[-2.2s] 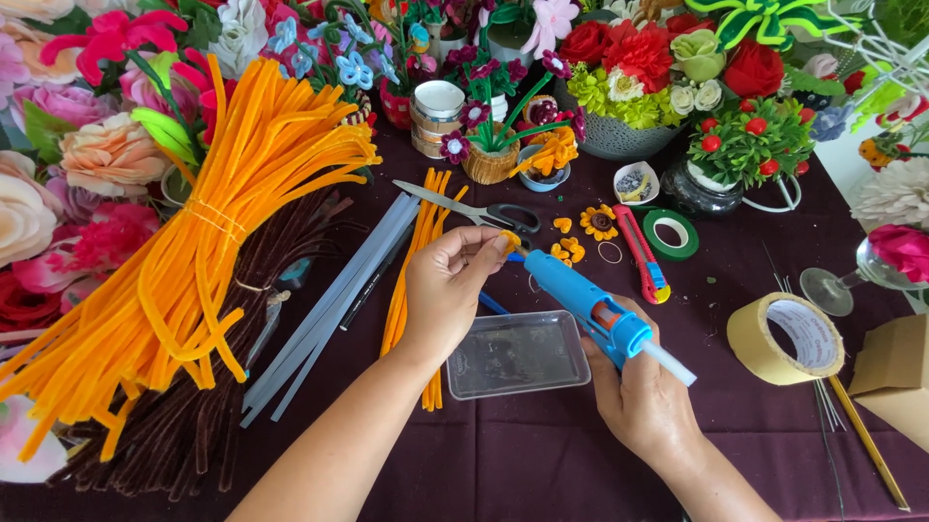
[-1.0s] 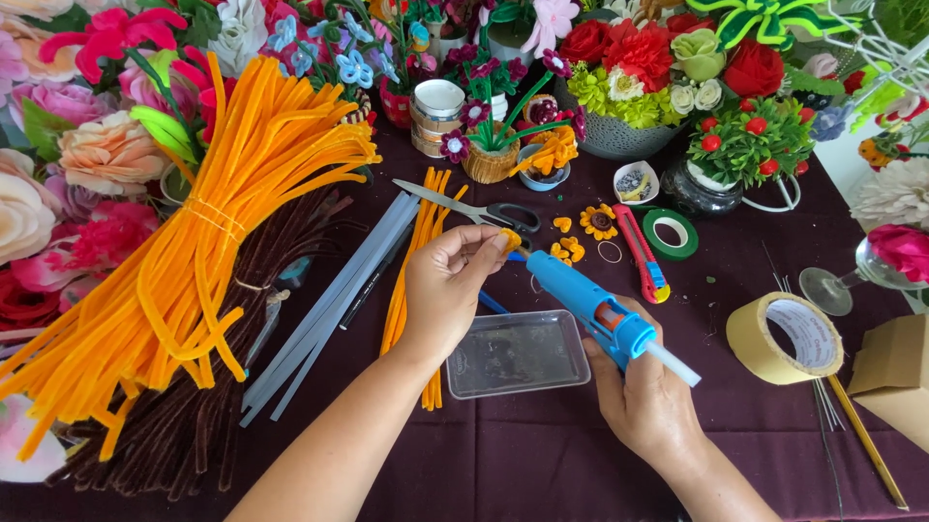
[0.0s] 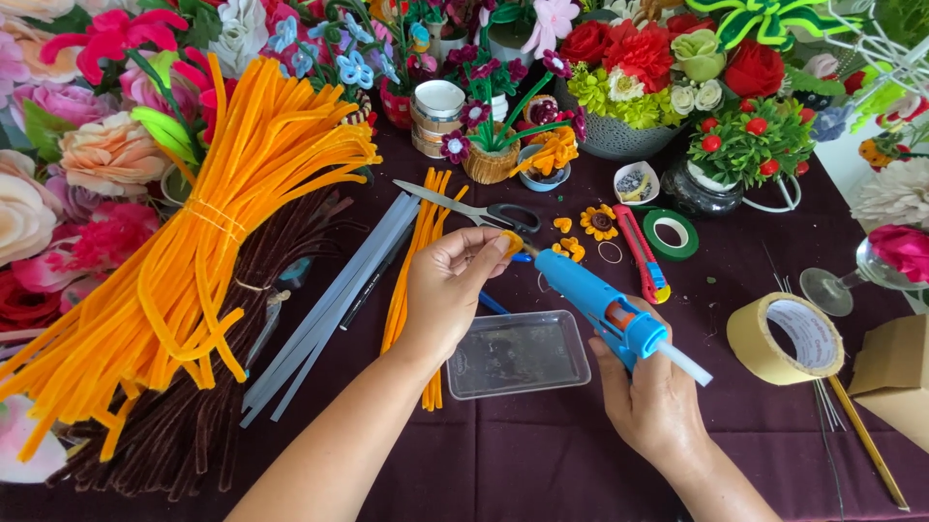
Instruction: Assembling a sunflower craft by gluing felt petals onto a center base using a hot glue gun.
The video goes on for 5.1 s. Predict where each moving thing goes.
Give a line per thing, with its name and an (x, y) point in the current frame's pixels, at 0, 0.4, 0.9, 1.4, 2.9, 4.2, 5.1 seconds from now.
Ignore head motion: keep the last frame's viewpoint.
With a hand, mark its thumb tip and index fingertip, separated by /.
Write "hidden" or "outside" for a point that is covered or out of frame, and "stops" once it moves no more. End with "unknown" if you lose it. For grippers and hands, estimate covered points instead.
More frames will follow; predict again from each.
blue hot glue gun: (599, 304) (596, 311) (808, 288) (805, 317) (820, 326) stops
orange heart-shaped petal: (511, 242) (510, 243) (510, 241) (508, 239) (488, 240) (504, 266) (534, 245)
left hand: (503, 246)/(509, 237) (502, 246)/(508, 237) (504, 246)/(507, 236) (501, 244)/(505, 233) (481, 237)/(483, 225) (500, 264)/(507, 253) (469, 239)/(473, 223)
right hand: (598, 350)/(626, 315) (594, 358)/(620, 324) (793, 328)/(773, 308) (835, 340)/(847, 353) (549, 251)/(557, 248) (624, 199)/(635, 180) (551, 242)/(547, 243)

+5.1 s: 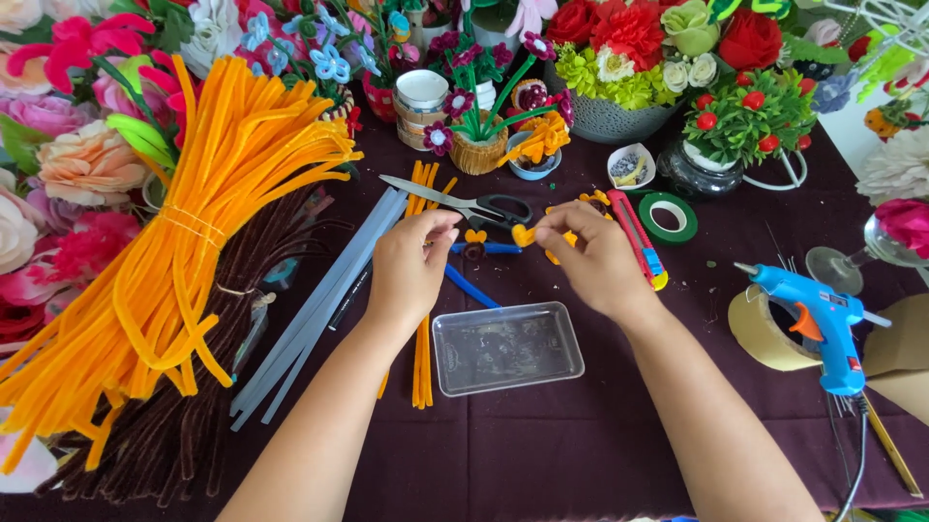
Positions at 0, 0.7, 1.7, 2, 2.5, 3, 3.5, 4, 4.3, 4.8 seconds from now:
brown sunflower center with orange petals: (475, 251) (475, 233) (509, 238) (512, 238) (512, 235) (510, 234) stops
left hand: (455, 232)/(458, 216) (477, 237)/(475, 221) (504, 245)/(483, 201) (506, 246)/(482, 197) (503, 245)/(480, 196) stops

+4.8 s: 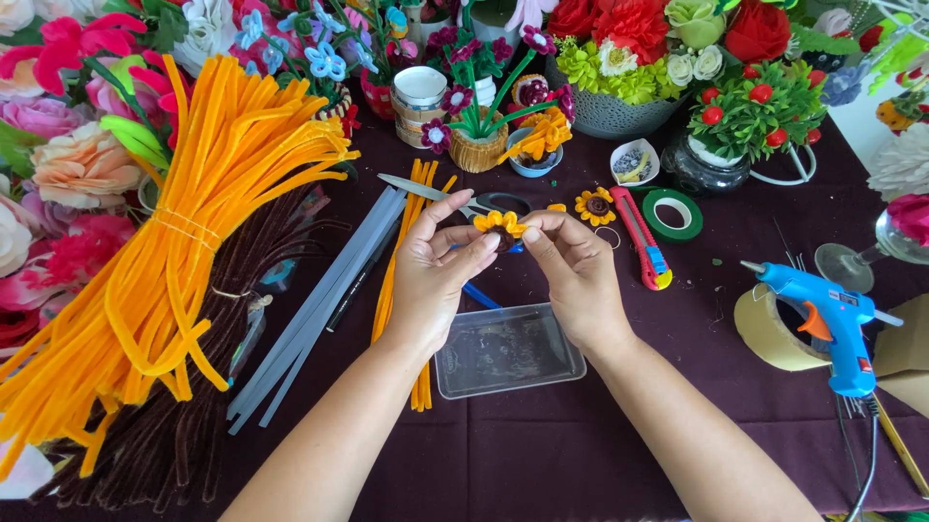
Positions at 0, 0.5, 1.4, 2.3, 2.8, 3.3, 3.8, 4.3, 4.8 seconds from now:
right hand: (527, 228)/(518, 230) (524, 232)/(518, 236) (526, 220)/(515, 233) (526, 224)/(518, 219) (524, 225)/(518, 220) (522, 225)/(511, 243) (527, 229)/(513, 230) (506, 238)/(504, 227) (506, 245)/(504, 240)

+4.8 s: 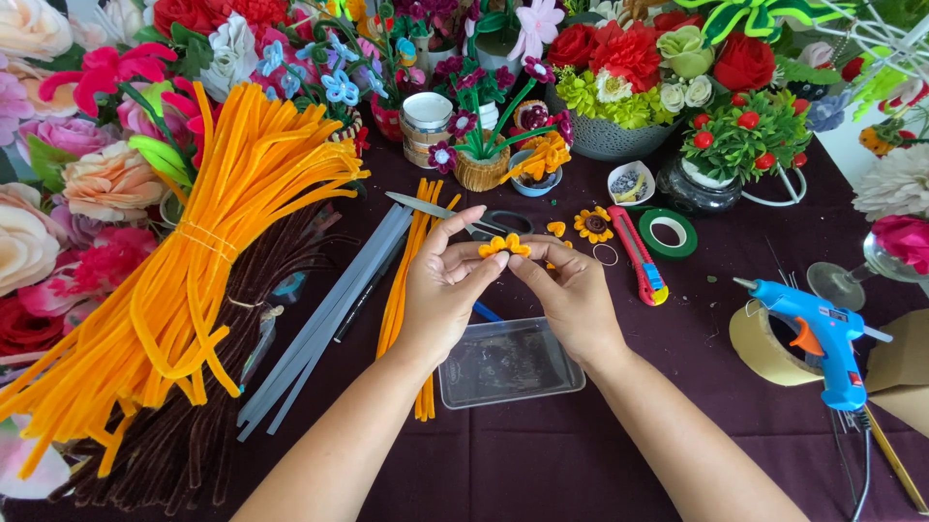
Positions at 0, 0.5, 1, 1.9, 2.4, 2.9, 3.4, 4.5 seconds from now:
orange heart-shaped petal: (517, 245) (516, 245) (516, 249) (498, 230) (490, 224) (495, 225) (491, 227) (493, 245)
brown sunflower center with orange petals: (502, 254) (501, 254) (501, 256) (489, 245) (487, 241) (493, 241) (492, 242) (497, 258)
left hand: (508, 263)/(483, 210) (511, 262)/(502, 226) (512, 265)/(508, 246) (491, 246)/(489, 227) (488, 245)/(477, 220) (493, 250)/(477, 223) (493, 252)/(478, 225) (462, 228)/(453, 218)
right hand: (508, 259)/(506, 254) (510, 257)/(507, 255) (509, 258)/(503, 255) (539, 239)/(535, 230) (526, 244)/(529, 240) (510, 250)/(518, 246) (544, 231)/(526, 260) (518, 261)/(524, 247)

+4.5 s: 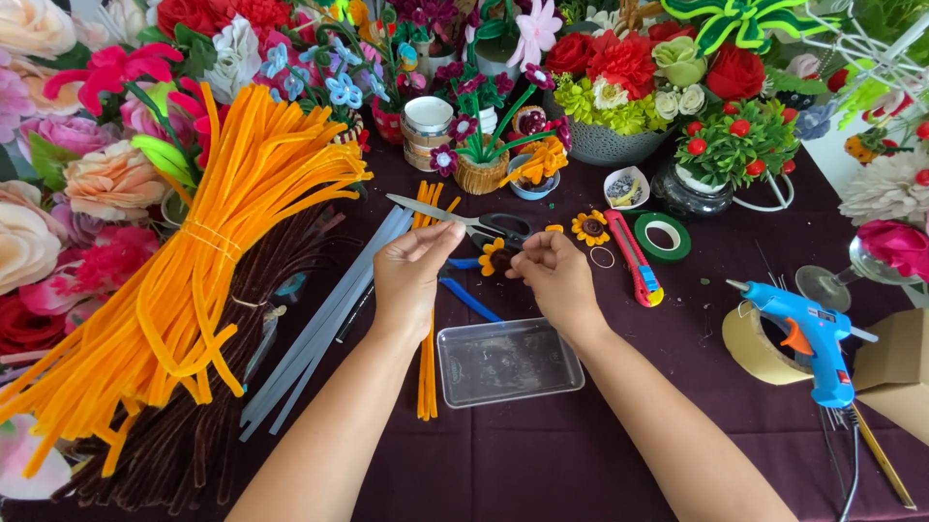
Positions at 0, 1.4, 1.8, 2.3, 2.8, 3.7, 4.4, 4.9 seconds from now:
blue hot glue gun: (807, 325) (807, 325) (807, 325) (807, 325) (807, 325) (803, 320) (746, 280) (552, 265)
orange heart-shaped petal: hidden (538, 271) (520, 268) (518, 289) (524, 268) (501, 249) (489, 244) (472, 235)
left hand: (466, 229)/(456, 219) (510, 263)/(513, 250) (524, 280)/(523, 261) (514, 283)/(523, 268) (521, 277)/(524, 257) (494, 253)/(499, 245) (484, 245)/(488, 242) (466, 237)/(467, 228)
right hand: (518, 263)/(524, 248) (544, 274)/(540, 270) (524, 273)/(517, 269) (524, 280)/(518, 279) (526, 279)/(519, 276) (822, 350)/(852, 358) (746, 315)/(718, 289) (546, 293)/(560, 238)

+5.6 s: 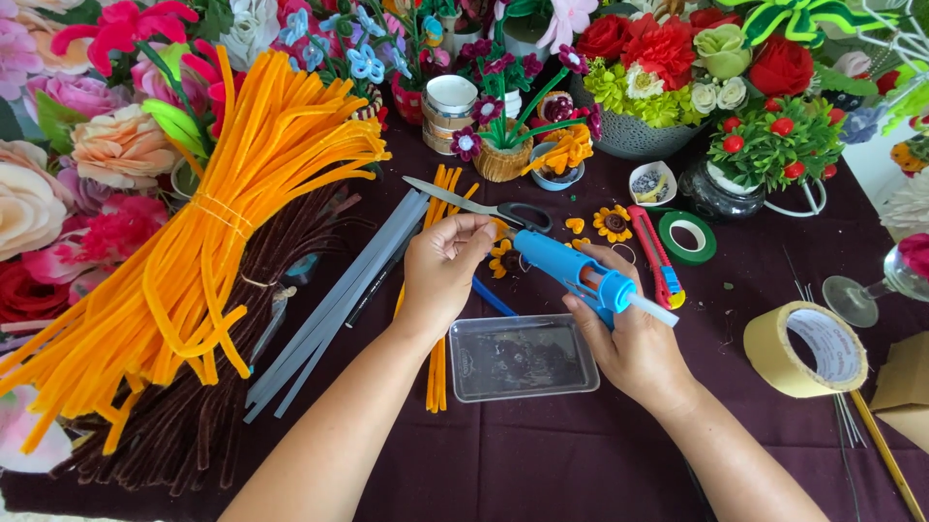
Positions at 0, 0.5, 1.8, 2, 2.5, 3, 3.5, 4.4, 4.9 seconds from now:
blue hot glue gun: (575, 271) (579, 269) (579, 272) (575, 274) (578, 274) (584, 271) (580, 274) (855, 318) (833, 335)
orange heart-shaped petal: (498, 228) (499, 228) (499, 227) (499, 227) (498, 227) (501, 231) (501, 228) (513, 234) (526, 244)
left hand: (492, 230)/(494, 219) (493, 230)/(496, 220) (492, 230)/(495, 219) (493, 230)/(494, 220) (493, 229)/(494, 220) (495, 232)/(498, 221) (495, 229)/(497, 221) (508, 233)/(509, 224) (521, 246)/(525, 236)
right hand: (565, 302)/(581, 263) (573, 297)/(594, 258) (571, 300)/(589, 269) (569, 303)/(589, 270) (575, 302)/(595, 266) (569, 292)/(596, 266) (574, 299)/(593, 271) (836, 327)/(846, 390) (870, 332)/(886, 357)

